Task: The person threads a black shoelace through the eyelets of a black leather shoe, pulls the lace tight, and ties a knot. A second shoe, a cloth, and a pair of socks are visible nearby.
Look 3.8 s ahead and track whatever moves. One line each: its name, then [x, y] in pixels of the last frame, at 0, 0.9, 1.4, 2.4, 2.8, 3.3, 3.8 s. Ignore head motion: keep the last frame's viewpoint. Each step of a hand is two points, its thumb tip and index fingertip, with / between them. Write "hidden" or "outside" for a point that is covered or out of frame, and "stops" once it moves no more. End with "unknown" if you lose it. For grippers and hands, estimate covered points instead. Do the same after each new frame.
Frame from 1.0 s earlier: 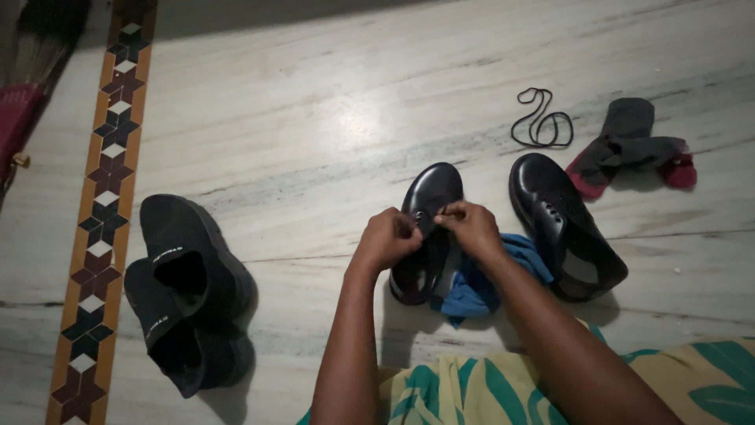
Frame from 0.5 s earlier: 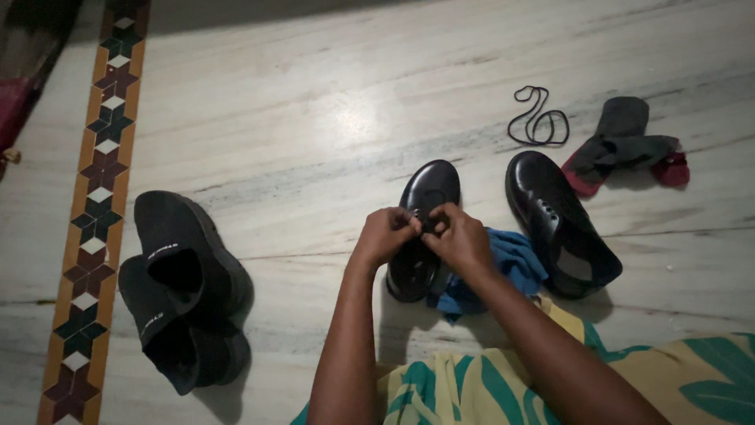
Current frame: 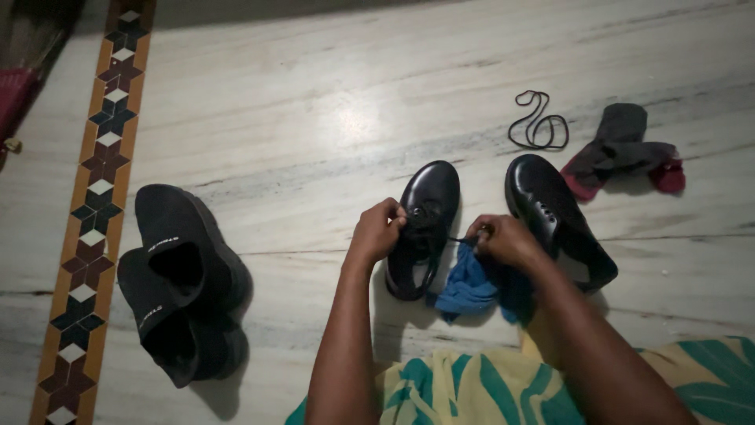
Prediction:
black shoelace: [453, 240] [459, 211] [458, 205] [437, 222] [436, 217] [432, 219] [431, 219]
left hand: [402, 218]/[400, 216] [403, 219]/[410, 210] [389, 227]/[402, 218] [418, 228]/[416, 215] [412, 225]/[409, 222] [407, 211]/[406, 207] [404, 210]/[405, 198]
right hand: [478, 247]/[470, 232] [473, 204]/[478, 182] [468, 201]/[473, 196] [438, 221]/[435, 203] [445, 215]/[442, 196] [433, 223]/[434, 209] [432, 220]/[431, 216]

